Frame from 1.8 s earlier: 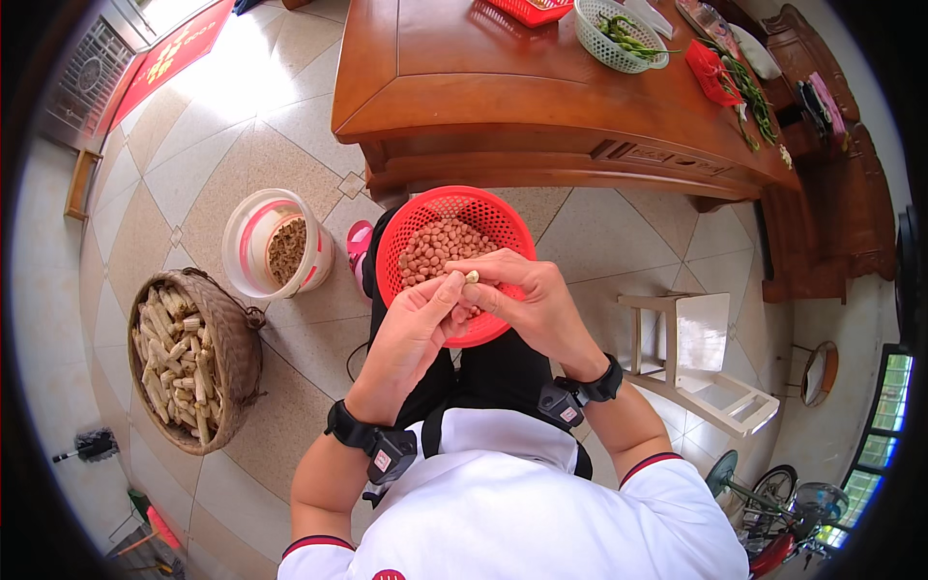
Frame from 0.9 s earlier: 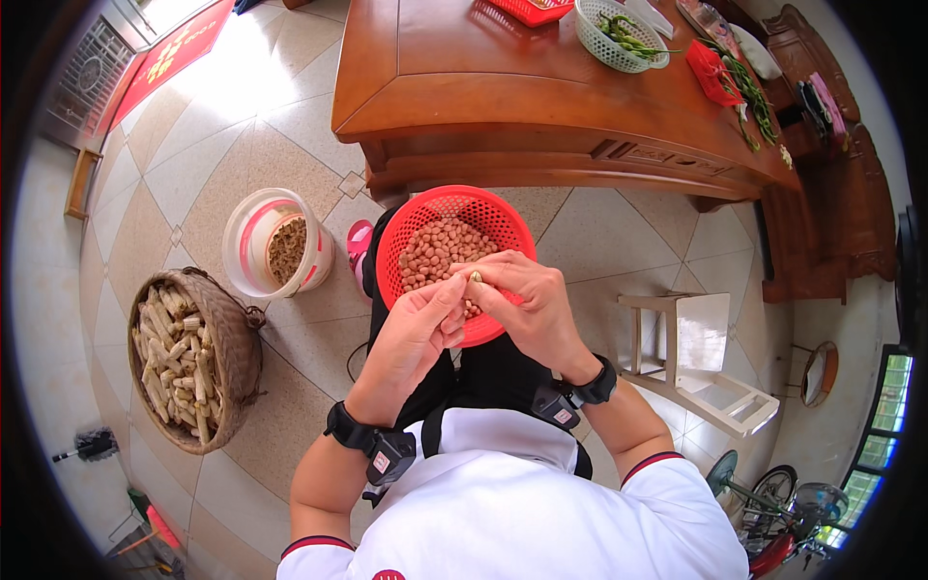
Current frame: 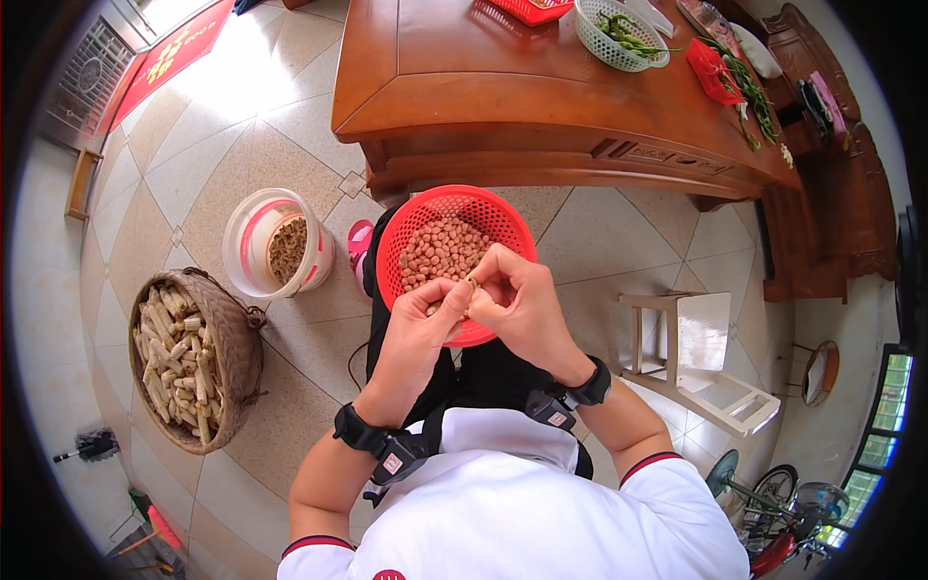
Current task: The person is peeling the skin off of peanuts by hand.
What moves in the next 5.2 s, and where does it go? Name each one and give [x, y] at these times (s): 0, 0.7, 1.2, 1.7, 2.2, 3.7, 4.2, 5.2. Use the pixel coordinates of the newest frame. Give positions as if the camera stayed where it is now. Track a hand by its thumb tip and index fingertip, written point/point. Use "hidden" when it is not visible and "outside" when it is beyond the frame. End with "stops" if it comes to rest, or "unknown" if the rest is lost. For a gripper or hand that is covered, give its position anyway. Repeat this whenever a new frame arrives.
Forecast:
peanut pod: hidden hidden hidden hidden hidden [440, 285] [448, 285] [463, 262]
left hand: [463, 283]/[475, 294] [446, 266]/[441, 266] [294, 244]/[306, 249] [244, 210]/[246, 211] [347, 235]/[356, 220] [426, 274]/[434, 264] [431, 275]/[439, 257] [419, 262]/[416, 237]
right hand: [471, 296]/[481, 291] [488, 274]/[493, 261] [432, 300]/[424, 285] [467, 272]/[461, 261] [481, 264]/[474, 252] [449, 297]/[444, 270] [450, 297]/[443, 275] [468, 268]/[463, 236]

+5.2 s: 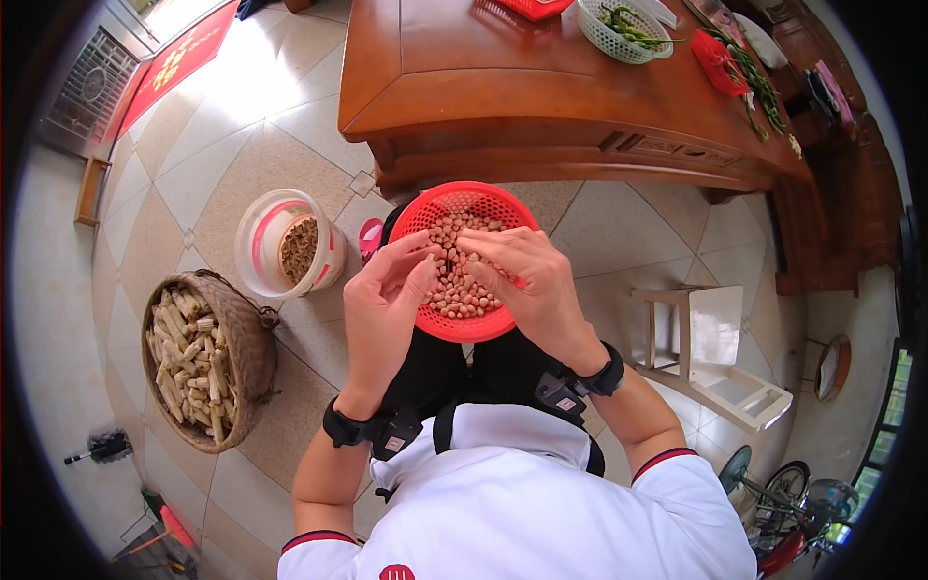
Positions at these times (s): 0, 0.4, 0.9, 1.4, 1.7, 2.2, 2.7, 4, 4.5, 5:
peanut pod: [470, 258] [392, 282] hidden hidden hidden hidden hidden hidden hidden hidden
peanut pod: hidden hidden [458, 270] [459, 270] [454, 264] [429, 269] hidden hidden hidden hidden
bunch of peanut shells: hidden hidden hidden hidden hidden [421, 294] [374, 282] hidden hidden hidden
left hand: [427, 259]/[423, 234] [381, 256]/[406, 254] [427, 264]/[447, 254] [451, 271]/[458, 265] [440, 266]/[454, 263] [416, 258]/[435, 255] [359, 244]/[376, 255] [435, 263]/[456, 274] [440, 267]/[450, 283] [442, 274]/[443, 291]
right hand: [475, 263]/[469, 232] [472, 276]/[466, 266] [464, 268]/[453, 257] [466, 274]/[461, 268] [469, 263]/[461, 259] [444, 279]/[447, 261] [432, 297]/[433, 288] [458, 275]/[448, 257] [454, 286]/[450, 263] [456, 296]/[441, 270]

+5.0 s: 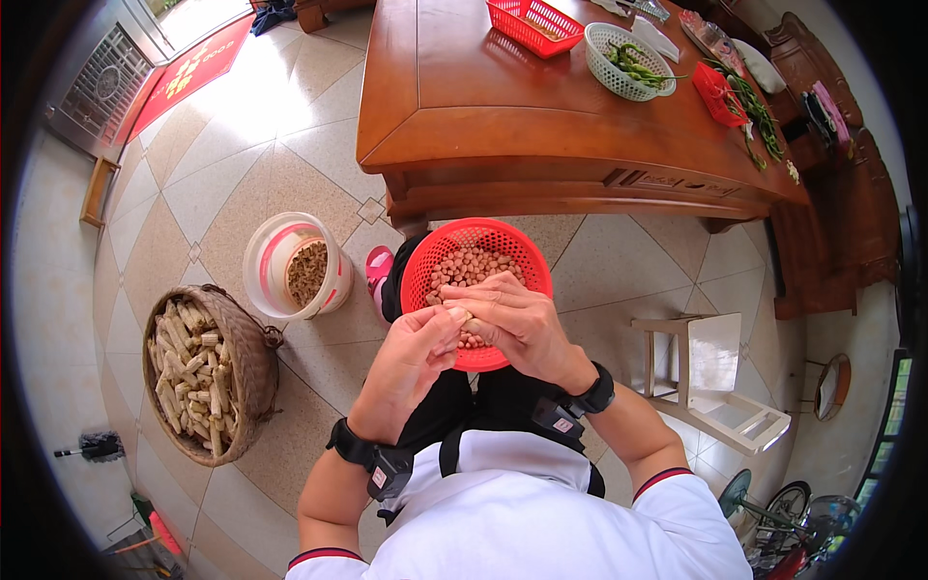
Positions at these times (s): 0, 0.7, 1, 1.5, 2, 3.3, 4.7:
peanut pod: [465, 315] [471, 291] hidden hidden hidden hidden hidden
peanut pod: hidden hidden hidden hidden [459, 299] [473, 301] [489, 285]
left hand: [455, 305]/[456, 321] [427, 292]/[440, 281] [370, 283]/[382, 288] [230, 255]/[244, 250] [431, 296]/[437, 278] [460, 299]/[473, 298] [456, 285]/[461, 280]
right hand: [469, 326]/[455, 301] [468, 302]/[460, 275] [450, 295]/[449, 277] [440, 311]/[447, 301] [462, 305]/[460, 285] [484, 306]/[477, 293] [498, 291]/[492, 280]

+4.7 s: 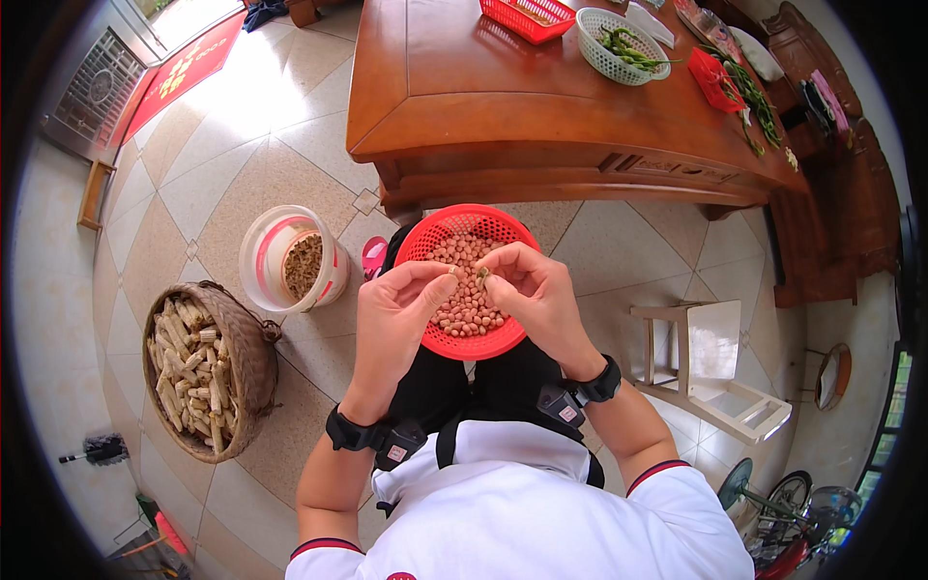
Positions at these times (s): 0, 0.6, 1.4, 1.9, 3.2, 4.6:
left hand: [448, 273]/[453, 267] [416, 259]/[432, 258] [383, 266]/[399, 262] [422, 269]/[447, 282] [440, 279]/[456, 297] [394, 265]/[404, 280]
right hand: [490, 278]/[484, 266] [487, 267]/[488, 252] [455, 317]/[456, 309] [463, 286]/[460, 271] [462, 295]/[456, 274] [466, 328]/[460, 322]

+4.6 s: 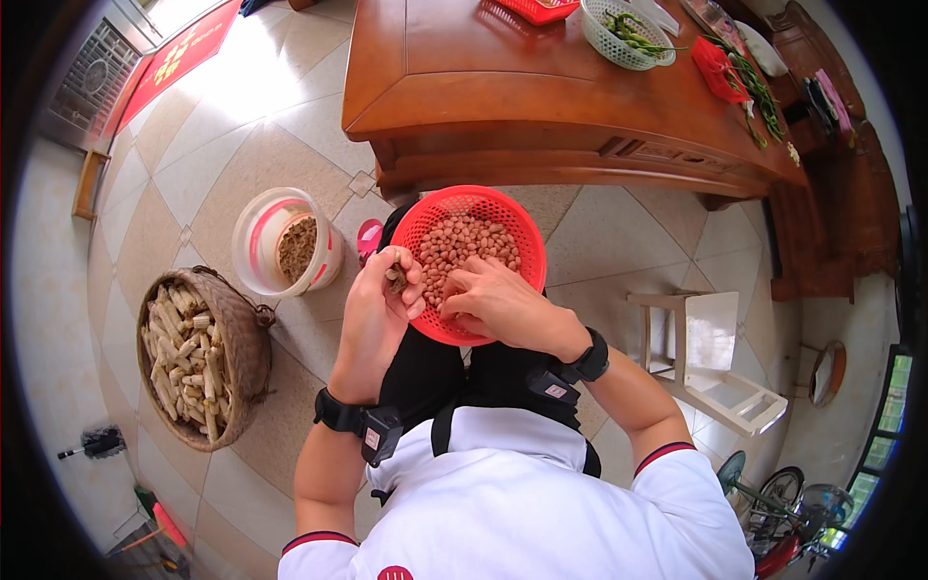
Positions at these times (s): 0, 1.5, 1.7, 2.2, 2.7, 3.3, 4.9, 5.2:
bunch of peanut shells: [394, 277] hidden hidden hidden hidden hidden [419, 289] [429, 287]
left hand: [389, 245]/[400, 261] [439, 254]/[457, 270] [436, 252]/[452, 279] [437, 255]/[450, 287] [430, 258]/[437, 275] [449, 264]/[452, 295] [411, 257]/[427, 260] [424, 253]/[442, 252]
right hand: [463, 311]/[456, 305] [456, 289]/[447, 260] [455, 288]/[450, 264] [456, 283]/[456, 264] [449, 282]/[444, 256] [452, 291]/[452, 264] [473, 248]/[477, 240] [457, 264]/[468, 251]

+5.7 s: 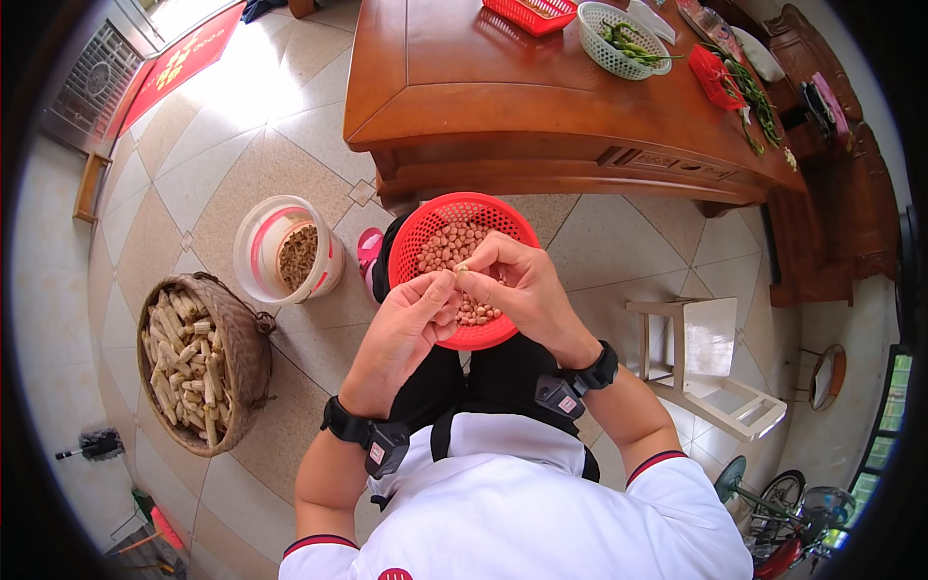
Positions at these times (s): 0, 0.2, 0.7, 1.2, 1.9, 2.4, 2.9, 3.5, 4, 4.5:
peanut pod: [461, 270] [465, 270] [450, 272] [461, 280] [461, 273] [457, 272] [462, 284] [462, 277] [457, 270] [480, 255]
left hand: [441, 268]/[458, 279] [449, 272]/[461, 287] [441, 270]/[451, 285] [457, 280]/[461, 293] [450, 274]/[468, 280] [443, 270]/[461, 280] [452, 280]/[460, 300] [449, 273]/[468, 287] [435, 265]/[458, 276] [432, 265]/[435, 266]
right hand: [463, 276]/[465, 275] [468, 274]/[476, 279] [463, 279]/[458, 274] [468, 291]/[471, 284] [463, 279]/[469, 269] [464, 279]/[461, 272] [463, 297]/[464, 290] [458, 289]/[468, 279] [471, 268]/[463, 267] [487, 258]/[479, 253]

